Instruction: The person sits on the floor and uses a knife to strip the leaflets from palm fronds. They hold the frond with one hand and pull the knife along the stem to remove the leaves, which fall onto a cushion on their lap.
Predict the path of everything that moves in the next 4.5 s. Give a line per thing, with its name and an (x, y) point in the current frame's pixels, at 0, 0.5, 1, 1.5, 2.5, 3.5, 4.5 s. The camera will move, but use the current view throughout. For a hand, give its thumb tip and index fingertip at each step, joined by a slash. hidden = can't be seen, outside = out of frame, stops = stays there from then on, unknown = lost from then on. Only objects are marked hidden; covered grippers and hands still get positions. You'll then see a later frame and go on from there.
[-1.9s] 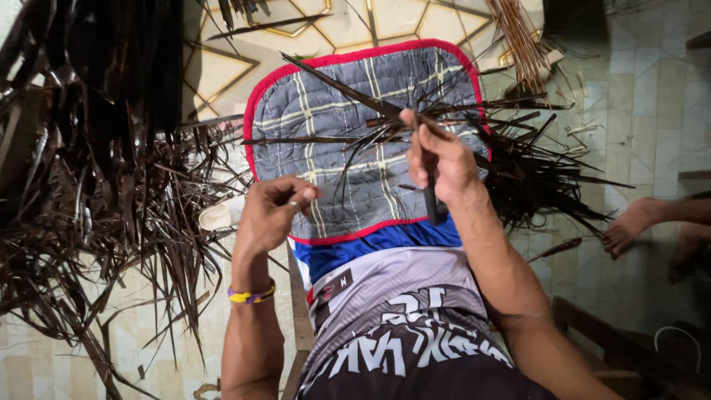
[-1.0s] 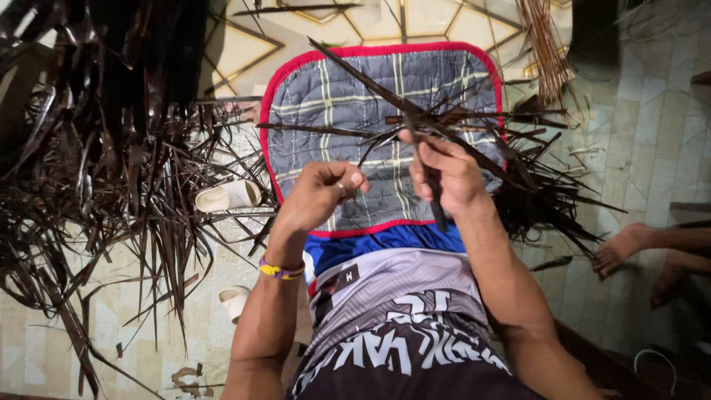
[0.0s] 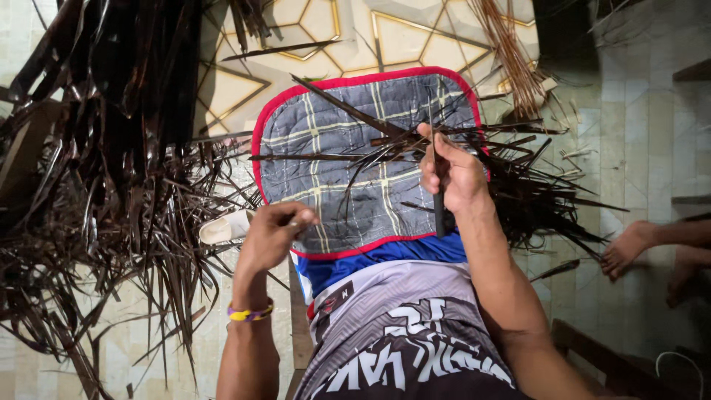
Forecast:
black-handled knife: (437, 178) (404, 175) (435, 166) (387, 205) (453, 174) (452, 176) (419, 204)
thin palm leaf rib: (372, 176) (395, 150) (382, 165) (377, 167) (380, 177) stops
left hand: (314, 215)/(319, 223) (374, 164)/(377, 162) (333, 195)/(333, 203) (347, 187)/(348, 196) (312, 212)/(311, 216) (326, 215)/(323, 224) (355, 201)/(356, 211)
right hand: (437, 138)/(419, 129) (401, 146)/(395, 141) (442, 129)/(428, 124) (370, 182)/(360, 176) (461, 121)/(441, 119) (456, 133)/(437, 125) (399, 174)/(387, 164)

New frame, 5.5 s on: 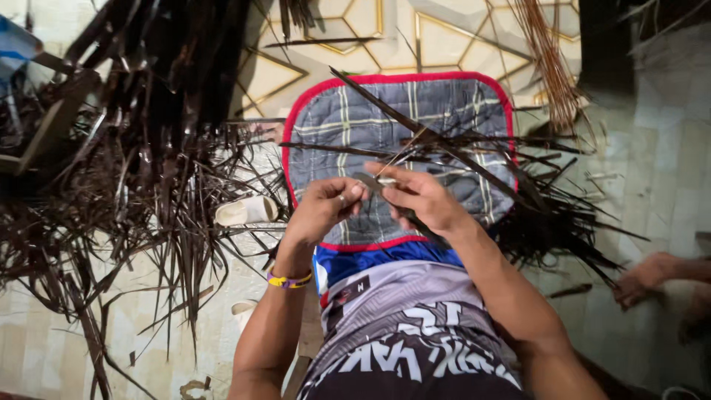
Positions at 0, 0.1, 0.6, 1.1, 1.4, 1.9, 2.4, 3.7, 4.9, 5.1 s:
black-handled knife: (400, 209) (395, 210) (454, 183) (407, 203) (458, 177) (416, 203) (467, 190) (410, 213) (542, 171) (541, 158)
thin palm leaf rib: (391, 162) (394, 167) (403, 181) (415, 158) (408, 165) (396, 172) (402, 178) (386, 183) (546, 65) (539, 52)
left hand: (364, 187)/(368, 197) (373, 189)/(373, 199) (358, 210)/(358, 218) (382, 179)/(386, 187) (360, 196)/(362, 203) (370, 201)/(369, 211) (350, 211)/(351, 215) (353, 201)/(355, 203) (379, 166)/(357, 138) (365, 180)/(346, 157)
right hand: (384, 192)/(372, 167) (379, 194)/(369, 180) (454, 150)/(440, 148) (397, 178)/(394, 178) (467, 137)/(453, 127) (404, 185)/(395, 178) (467, 148)/(448, 141) (396, 190)/(384, 179) (568, 125)/(560, 128) (565, 117)/(555, 124)

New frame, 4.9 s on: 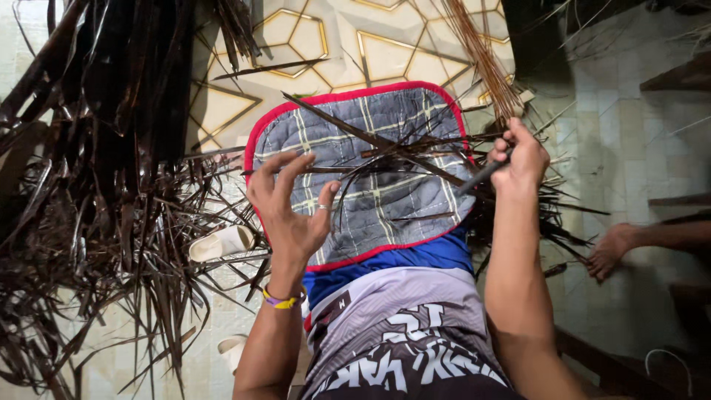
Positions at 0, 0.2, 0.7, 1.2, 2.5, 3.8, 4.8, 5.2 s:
black-handled knife: (498, 164) (496, 152) (502, 159) (474, 153) (410, 202) (379, 213) (385, 190) (391, 183)
thin palm leaf rib: (484, 67) (477, 56) (474, 54) hidden hidden hidden hidden hidden
long dark brown palm leaf: hidden hidden hidden hidden (307, 116) (405, 82) (387, 111) (405, 122)
left hand: (338, 181)/(312, 157) (329, 196)/(308, 176) (274, 195)/(262, 185) (318, 203)/(306, 193) (391, 201)/(379, 180) (359, 202)/(362, 204) (350, 208)/(359, 202) (310, 221)/(322, 217)
right hand: (513, 119)/(507, 122) (510, 112)/(502, 119) (513, 104)/(502, 102) (470, 110)/(475, 108) (404, 158)/(376, 176) (365, 206)/(349, 190) (373, 174)/(373, 176) (377, 164)/(374, 149)

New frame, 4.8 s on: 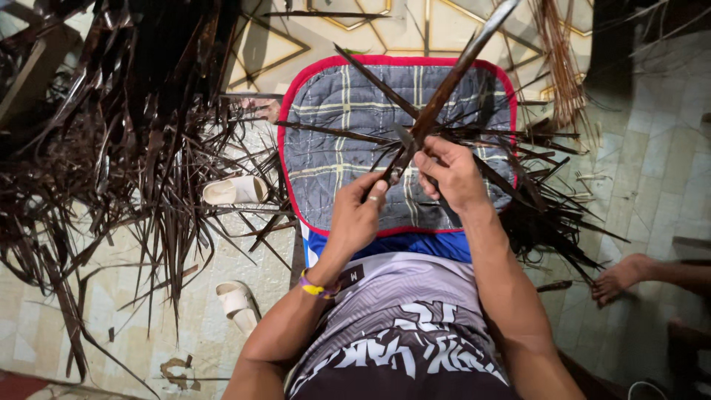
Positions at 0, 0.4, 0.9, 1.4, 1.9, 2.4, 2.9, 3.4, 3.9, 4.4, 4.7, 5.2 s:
black-handled knife: (424, 172) (431, 167) (415, 156) (443, 161) (436, 165) (491, 158) (439, 158) (479, 156) (465, 187) (400, 182) (407, 191) (402, 180)
long dark brown palm leaf: (447, 89) (463, 105) (460, 88) (433, 122) (437, 126) (317, 146) (413, 138) (373, 128) (392, 45) (489, 78) (513, 100) (476, 81)
left hand: (384, 184)/(394, 180) (341, 189)/(353, 187) (392, 136)/(371, 118) (349, 159)/(355, 156) (409, 141)/(411, 130) (293, 168)/(301, 158) (413, 137)/(413, 133) (340, 153)/(348, 144) (339, 139)/(348, 134) (382, 162)/(386, 174) (384, 176)/(383, 189) (385, 174)/(388, 182)
right hand: (416, 154)/(415, 155) (422, 144)/(422, 127) (411, 143)/(414, 134) (440, 130)/(443, 129) (431, 136)/(434, 137) (520, 119)/(517, 126) (426, 131)/(426, 132) (488, 110)/(487, 120) (447, 139)/(446, 136) (396, 169)/(394, 172) (400, 177)/(395, 168) (402, 166)/(389, 150)

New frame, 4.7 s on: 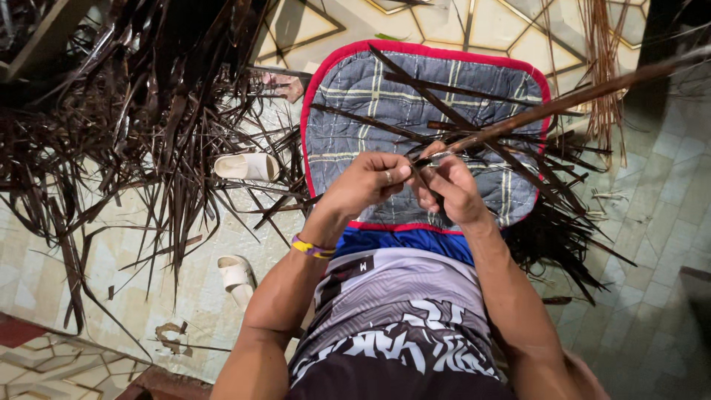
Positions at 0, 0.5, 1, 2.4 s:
black-handled knife: (429, 187) (426, 175) (430, 179) (492, 163)
long dark brown palm leaf: (555, 106) (520, 81) (523, 94) (473, 128)
left hand: (407, 168)/(406, 182) (410, 166)/(411, 175) (417, 159)/(421, 175) (382, 187)/(390, 192)
right hand: (424, 171)/(419, 162) (427, 161)/(416, 142) (430, 162)/(419, 145) (501, 124)/(496, 112)

